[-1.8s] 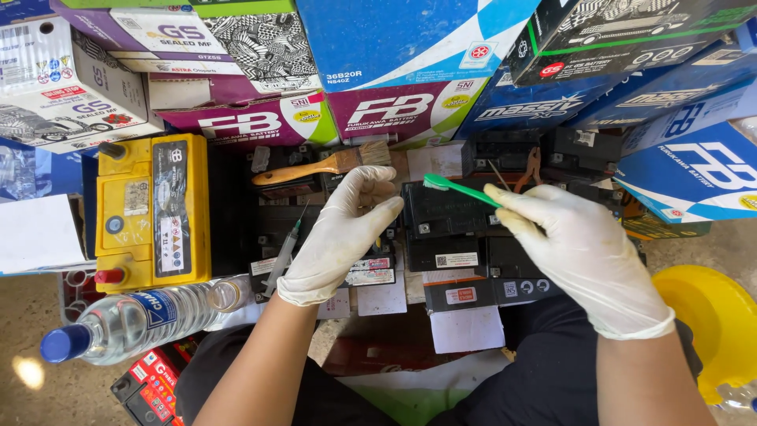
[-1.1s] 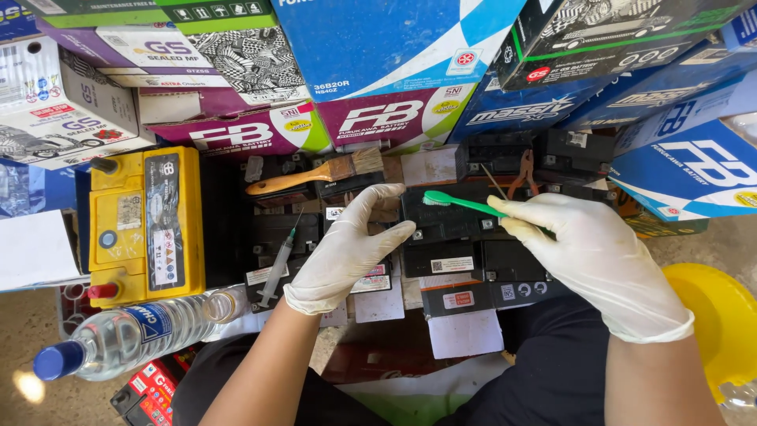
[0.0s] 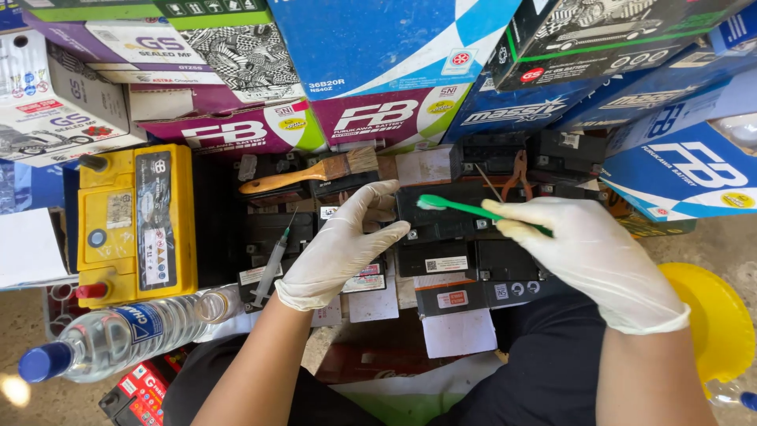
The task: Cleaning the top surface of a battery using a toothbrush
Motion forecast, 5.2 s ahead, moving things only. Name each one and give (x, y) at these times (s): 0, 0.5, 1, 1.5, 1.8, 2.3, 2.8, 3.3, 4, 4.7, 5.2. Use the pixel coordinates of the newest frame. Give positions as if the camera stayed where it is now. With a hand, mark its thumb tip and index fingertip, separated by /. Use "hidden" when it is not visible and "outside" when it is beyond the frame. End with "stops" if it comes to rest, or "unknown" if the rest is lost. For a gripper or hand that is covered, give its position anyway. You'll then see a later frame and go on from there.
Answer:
green toothbrush: (483, 213) (453, 220) (458, 214) (471, 209) (498, 209) (490, 235) (516, 232) (489, 246) (524, 232) (529, 220) (516, 213)
left hand: (404, 226)/(402, 187) (405, 227)/(404, 185) (404, 227)/(405, 187) (405, 224)/(403, 186) (413, 267)/(394, 182) (419, 249)/(404, 183) (419, 250)/(405, 184) (442, 271)/(395, 175) (440, 247)/(399, 174) (423, 216)/(423, 188) (424, 216)/(425, 190)
right hand: (502, 229)/(487, 202) (472, 238)/(454, 207) (478, 231)/(462, 200) (489, 225)/(476, 196) (517, 225)/(502, 197) (510, 249)/(493, 228) (535, 246)/(515, 228) (504, 258)/(487, 237) (540, 246)/(518, 225) (545, 229)/(526, 218) (534, 224)/(515, 209)

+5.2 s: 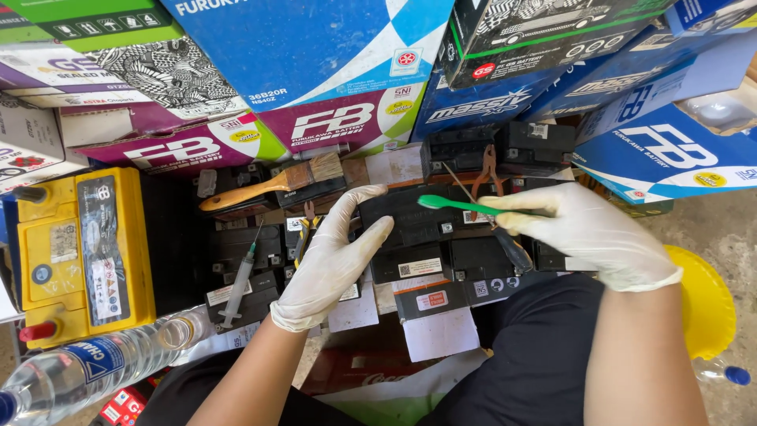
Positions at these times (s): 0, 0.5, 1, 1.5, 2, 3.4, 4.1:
green toothbrush: (483, 209) (484, 198) (410, 221) (419, 202) (443, 208) (410, 228) (403, 222)
small black battery: (407, 215) (407, 216) (408, 216) (405, 220) (366, 218) (407, 206) (405, 204)
left hand: (385, 222)/(386, 193) (385, 225)/(380, 186) (393, 254)/(373, 187) (400, 258)/(381, 198) (388, 248)/(361, 184) (418, 234)/(372, 162) (409, 241)/(348, 161)
right hand: (500, 220)/(482, 205) (500, 213)/(487, 191) (431, 238)/(412, 208) (433, 211)/(423, 195) (460, 225)/(445, 194) (429, 265)/(411, 214) (418, 260)/(406, 210)

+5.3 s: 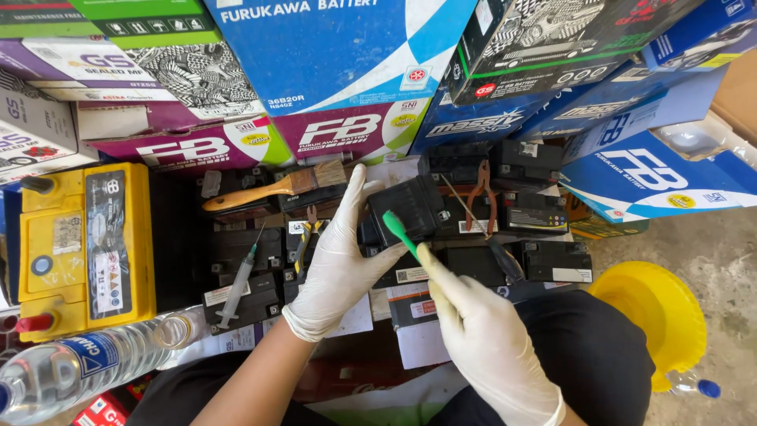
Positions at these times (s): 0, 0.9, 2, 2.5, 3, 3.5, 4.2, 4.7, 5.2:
green toothbrush: (416, 252) (442, 259) (443, 264) (441, 229) (392, 237) (453, 243) (495, 243) (456, 265) (426, 246)
left hand: (405, 246)/(359, 166) (406, 245)/(360, 168) (409, 245)/(361, 167) (407, 245)/(361, 167) (401, 244)/(359, 165) (406, 246)/(357, 166) (407, 247)/(382, 181) (407, 247)/(382, 180) (406, 248)/(369, 173)
right hand: (434, 292)/(422, 247) (463, 301)/(447, 249) (468, 304)/(447, 252) (457, 267)/(445, 220) (410, 273)/(395, 229) (475, 281)/(459, 237) (521, 275)/(499, 231) (480, 303)/(464, 258) (439, 285)/(437, 241)

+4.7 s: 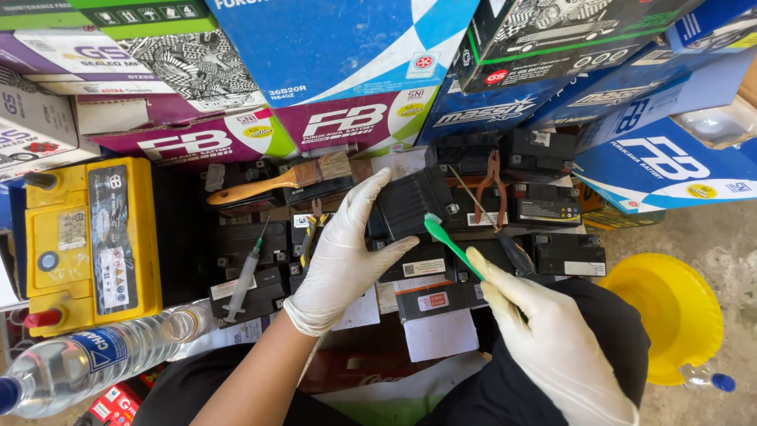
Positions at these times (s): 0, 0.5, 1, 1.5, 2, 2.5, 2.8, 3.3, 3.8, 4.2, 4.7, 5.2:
green toothbrush: (465, 259) (434, 240) (409, 241) (402, 253) (457, 233) (420, 245) (437, 236) (442, 231) (423, 251) (408, 258) (466, 231) (413, 256)
left hand: (414, 241)/(388, 172) (413, 242)/(375, 165) (408, 240)/(374, 160) (412, 240)/(373, 164) (415, 240)/(371, 159) (410, 238)/(392, 171) (413, 239)/(392, 173) (412, 240)/(381, 170) (412, 240)/(379, 168) (412, 241)/(374, 166) stops
right hand: (490, 298)/(473, 252) (447, 280)/(445, 235) (425, 272)/(415, 231) (418, 275)/(404, 243) (470, 264)/(464, 221) (440, 281)/(423, 234) (450, 277)/(441, 228) (456, 273)/(450, 222) (440, 290)/(428, 241) (428, 296)/(410, 254) (484, 267)/(470, 222) (433, 295)/(417, 252)

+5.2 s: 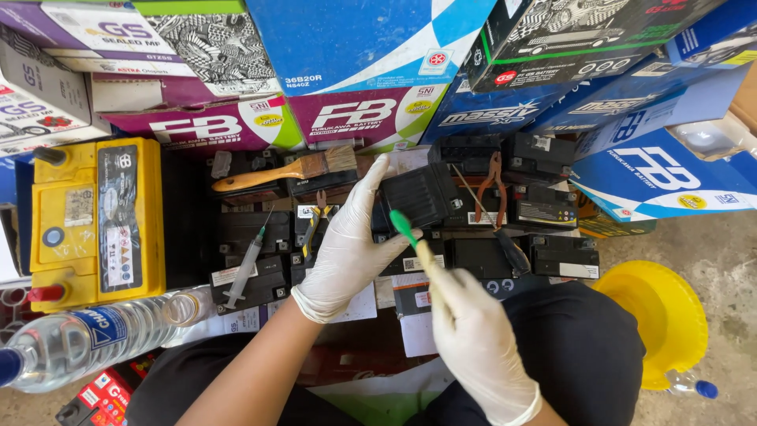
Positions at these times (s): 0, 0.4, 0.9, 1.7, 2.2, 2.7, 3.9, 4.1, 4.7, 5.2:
green toothbrush: (419, 250) (406, 248) (437, 220) (417, 219) (446, 200) (418, 209) (463, 220) (457, 195) (457, 211) (443, 216)
left hand: (419, 233)/(385, 159) (412, 238)/(386, 160) (417, 234)/(383, 159) (418, 234)/(382, 160) (417, 237)/(373, 154) (419, 236)/(364, 152) (427, 233)/(399, 169) stops
right hand: (436, 288)/(423, 245) (422, 285)/(406, 239) (449, 260)/(442, 213) (430, 259)/(422, 211) (453, 241)/(452, 189) (430, 248)/(421, 196) (475, 258)/(465, 212) (468, 233)/(462, 187) (468, 244)/(455, 203) (452, 254)/(444, 207)

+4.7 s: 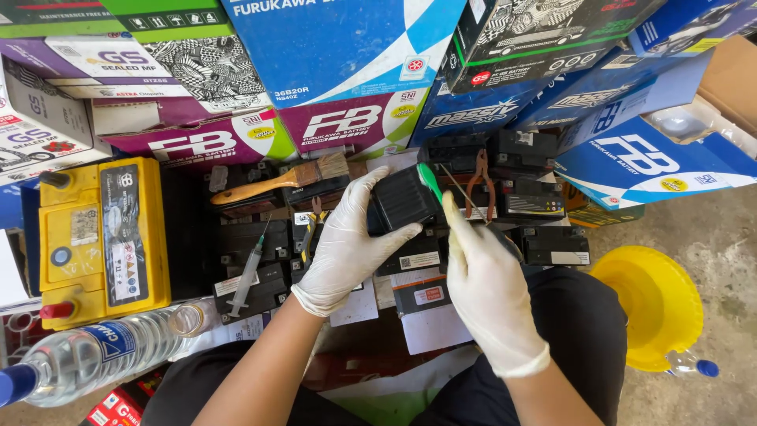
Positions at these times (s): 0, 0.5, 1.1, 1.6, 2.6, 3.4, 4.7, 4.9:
green toothbrush: (446, 205) (433, 211) (444, 200) (447, 187) (461, 218) (487, 214) (422, 239) (421, 248)
small black battery: (406, 199) (406, 198) (403, 199) (406, 199) (422, 195) (410, 192) (403, 203) (400, 204)
left hand: (417, 231)/(389, 165) (418, 228)/(387, 169) (419, 229)/(389, 165) (419, 226)/(389, 168) (447, 229)/(410, 146) (408, 204)/(364, 146) (398, 241)/(368, 178) (397, 247)/(365, 171)
right hand: (459, 235)/(443, 197) (445, 247)/(434, 202) (456, 230)/(444, 196) (460, 221)/(447, 177) (473, 250)/(470, 214) (474, 216)/(464, 201) (439, 263)/(419, 226) (436, 273)/(417, 239)

